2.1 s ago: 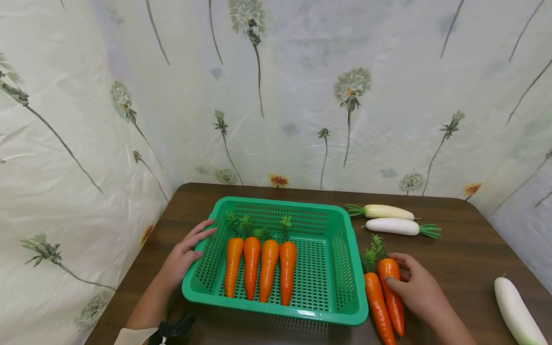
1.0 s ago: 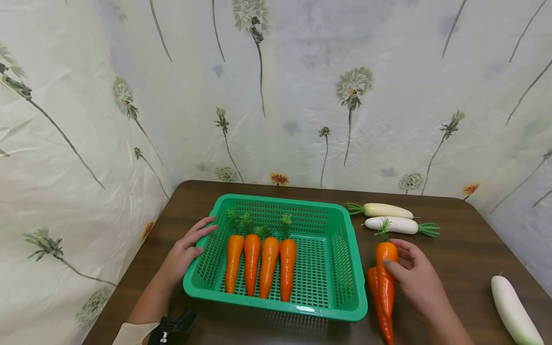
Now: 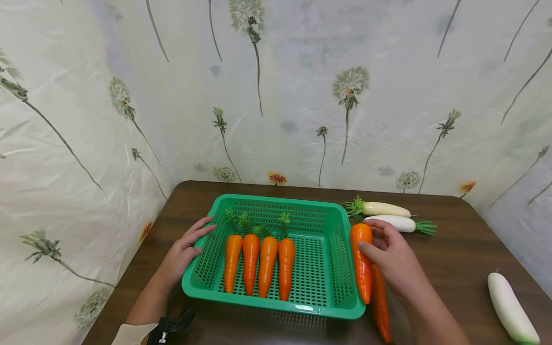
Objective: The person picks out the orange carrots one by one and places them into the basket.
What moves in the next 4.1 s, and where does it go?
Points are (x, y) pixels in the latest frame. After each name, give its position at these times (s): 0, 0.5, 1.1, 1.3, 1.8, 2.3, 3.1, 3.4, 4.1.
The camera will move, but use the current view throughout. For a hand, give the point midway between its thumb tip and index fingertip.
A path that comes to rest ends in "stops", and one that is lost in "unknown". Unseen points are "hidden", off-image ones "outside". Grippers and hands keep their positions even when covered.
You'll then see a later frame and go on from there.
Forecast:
orange carrot with green leaves: (362, 261) (343, 252) (328, 243) (323, 240) (307, 241) (303, 247) (306, 256) (306, 260) (301, 266)
right hand: (367, 228) (348, 221) (336, 214) (332, 212) (316, 215) (308, 222) (309, 233) (309, 238) (309, 239)

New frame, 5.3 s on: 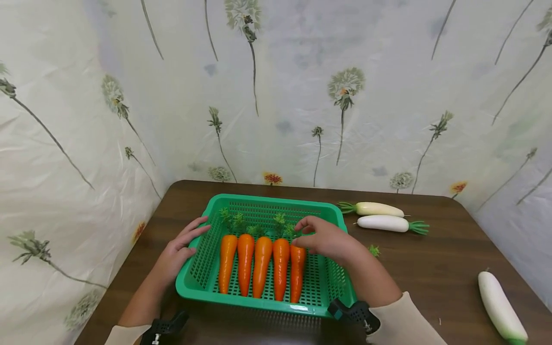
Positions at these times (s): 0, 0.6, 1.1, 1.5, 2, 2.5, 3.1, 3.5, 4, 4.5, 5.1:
right hand: (305, 234) (308, 229) (317, 232) (334, 226) (353, 228) (362, 236) (366, 246) (372, 253) (372, 263) (369, 265) (368, 267)

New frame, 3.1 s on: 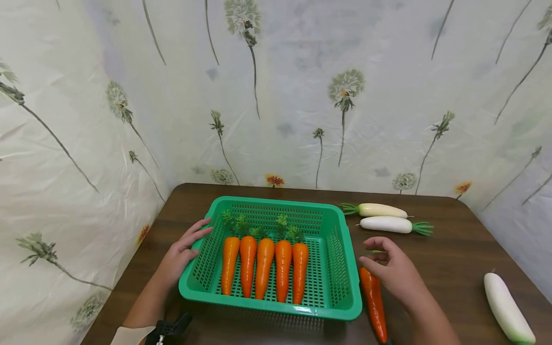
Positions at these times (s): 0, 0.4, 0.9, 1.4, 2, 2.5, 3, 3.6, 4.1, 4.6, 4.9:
orange carrot with green leaves: (373, 302) (373, 302) (373, 302) (373, 302) (374, 303) (374, 302) (373, 302) (371, 295) (375, 285) (364, 276) (359, 270)
right hand: (369, 247) (375, 254) (375, 265) (372, 267) (371, 268) (371, 268) (371, 267) (373, 257) (381, 248) (369, 236) (363, 232)

